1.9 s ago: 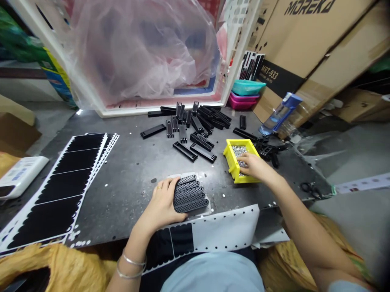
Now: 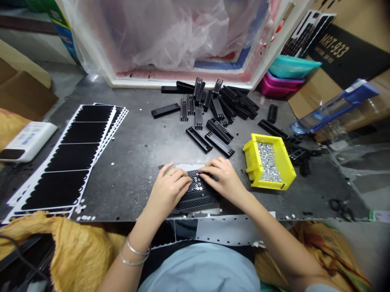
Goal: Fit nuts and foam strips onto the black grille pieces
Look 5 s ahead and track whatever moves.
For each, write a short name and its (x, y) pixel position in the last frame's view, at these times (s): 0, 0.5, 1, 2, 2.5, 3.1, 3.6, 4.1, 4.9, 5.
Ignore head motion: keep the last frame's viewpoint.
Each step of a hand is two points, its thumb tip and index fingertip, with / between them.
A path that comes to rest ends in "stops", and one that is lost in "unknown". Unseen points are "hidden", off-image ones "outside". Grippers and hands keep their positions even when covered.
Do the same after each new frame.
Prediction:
left hand: (189, 182)/(192, 182) (165, 180)/(170, 175) (167, 170)/(169, 171) (175, 189)/(177, 178) (172, 187)/(178, 178) (174, 184)/(178, 179) (194, 192)/(197, 191) (175, 187)/(177, 186) (176, 194)/(179, 186) (178, 194)/(180, 186)
right hand: (201, 176)/(197, 176) (214, 177)/(207, 174) (213, 177)/(209, 176) (207, 195)/(210, 179) (213, 194)/(212, 185) (212, 184)/(208, 180) (219, 193)/(214, 187) (218, 190)/(214, 190) (211, 193)/(211, 195) (219, 194)/(217, 193)

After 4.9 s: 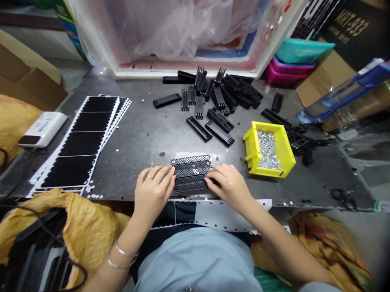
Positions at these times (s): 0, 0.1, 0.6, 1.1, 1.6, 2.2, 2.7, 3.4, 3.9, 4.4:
left hand: (174, 177)/(177, 170) (175, 177)/(177, 170) (190, 180)/(195, 174) (188, 178)/(189, 178) (174, 176)/(175, 177) (174, 180)/(178, 176) (181, 192)/(178, 176) (191, 179)/(196, 172) (181, 179)/(183, 179) (173, 186)/(178, 184)
right hand: (207, 177)/(207, 180) (215, 178)/(213, 178) (209, 185)/(213, 184) (207, 184)/(213, 186) (208, 187)/(216, 184) (211, 190)/(213, 180) (209, 176)/(209, 180) (219, 183)/(217, 182) (214, 185)/(212, 184) (184, 186)/(184, 186)

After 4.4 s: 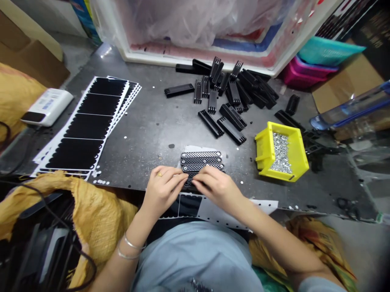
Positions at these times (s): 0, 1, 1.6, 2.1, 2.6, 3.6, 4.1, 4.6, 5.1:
white backing sheet with foam strips: (208, 210) (208, 210) (218, 214) (213, 207) (212, 206) (212, 206) (216, 217) (217, 210) (217, 210)
black foam strip: hidden hidden (207, 214) (239, 198) (190, 186) (201, 182) stops
black foam strip: hidden hidden hidden hidden hidden hidden (202, 218) (193, 176) (195, 176)
left hand: (183, 179)/(188, 177) (255, 209)/(252, 180) (196, 200)/(199, 204) (196, 195)/(197, 192) (181, 182)/(183, 185) (186, 192)/(184, 193) (192, 197)/(194, 204) (177, 177)/(179, 177) (182, 175)/(182, 179)
right hand: (195, 180)/(193, 180) (249, 159)/(238, 154) (213, 213)/(206, 204) (231, 199)/(227, 189) (192, 189)/(186, 186) (219, 193)/(211, 188) (211, 227)/(210, 219) (195, 182)/(190, 177) (197, 181)/(194, 176)

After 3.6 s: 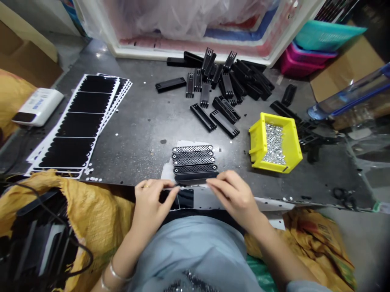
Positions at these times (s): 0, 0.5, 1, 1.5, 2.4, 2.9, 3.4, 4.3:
white backing sheet with foam strips: (205, 199) (208, 210) (211, 204) (211, 204) (211, 204) (217, 203) (213, 197) (210, 202)
black foam strip: hidden (193, 211) (184, 170) (187, 171) (195, 168) stops
black foam strip: hidden hidden hidden hidden hidden (203, 205) (213, 171) (189, 161)
left hand: (177, 187)/(176, 187) (182, 191)/(185, 198) (167, 172)/(170, 172) (174, 170)/(174, 174) (177, 186)/(172, 184) (186, 188)/(188, 193) (173, 173)/(173, 181) (174, 162)/(173, 167)
right hand: (209, 186)/(201, 182) (200, 220)/(199, 212) (184, 176)/(179, 172) (187, 175)/(185, 170) (213, 178)/(207, 173) (200, 213)/(195, 198) (209, 173)/(206, 165) (197, 164)/(193, 160)

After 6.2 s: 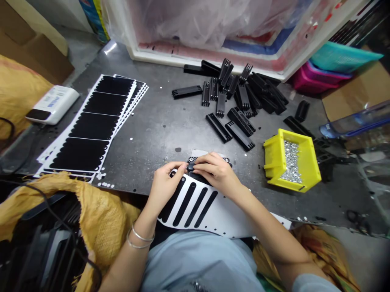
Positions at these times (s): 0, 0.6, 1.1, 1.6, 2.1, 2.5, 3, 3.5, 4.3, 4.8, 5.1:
row of black grille pieces: (206, 168) (206, 168) (206, 168) (206, 168) (200, 174) (211, 174) (207, 177) (207, 177) (216, 173) (220, 174) (209, 167)
black foam strip: (193, 166) (204, 166) (207, 167) (210, 168) (197, 165) (205, 167) (205, 167) (205, 167) hidden hidden hidden
black foam strip: hidden hidden hidden (210, 284) (274, 183) (245, 167) (194, 160) (207, 160) hidden hidden hidden
left hand: (186, 165)/(187, 167) (188, 165)/(187, 169) (188, 166)/(185, 167) (167, 183)/(164, 178) (244, 196)/(234, 162) (200, 161)/(195, 150) (188, 157)/(192, 159) (190, 157)/(191, 161) (218, 196)/(216, 154) (224, 195)/(221, 157) (214, 197)/(199, 149)
right hand: (195, 170)/(191, 172) (222, 166)/(218, 166) (212, 180)/(206, 171) (219, 280)/(211, 263) (267, 188)/(273, 168) (235, 165)/(232, 164) (197, 162)/(193, 164) (224, 158)/(222, 159) (225, 169)/(223, 156) (255, 169)/(234, 154) (199, 196)/(207, 146)

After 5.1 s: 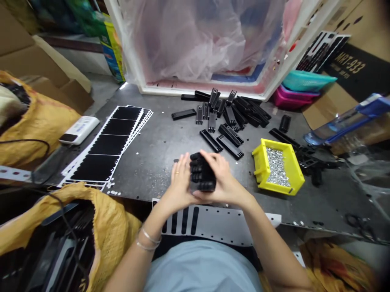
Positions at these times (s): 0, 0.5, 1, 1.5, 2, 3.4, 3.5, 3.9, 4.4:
white backing sheet with foam strips: (214, 224) (214, 224) (214, 218) (217, 221) (213, 219) (217, 220) (219, 222) (217, 214) (213, 213)
black foam strip: (194, 221) (194, 221) (208, 214) (239, 227) (193, 192) (205, 188) stops
black foam strip: (185, 221) (185, 221) (185, 221) (185, 221) (185, 221) (209, 231) (228, 217) (192, 184) (192, 185)
left hand: (209, 201)/(194, 158) (204, 197)/(187, 158) (192, 209)/(194, 205) (200, 206)/(199, 205) (182, 190)/(185, 191) (185, 202)/(187, 210) (184, 204)/(185, 211) (182, 182)/(183, 183) (186, 182)/(186, 186)
right hand: (193, 196)/(198, 153) (212, 181)/(220, 160) (212, 212)/(205, 212) (226, 207)/(224, 200) (191, 193)/(188, 192) (212, 231)/(209, 222) (228, 219)/(225, 212) (194, 186)/(189, 184) (193, 185)/(189, 186)

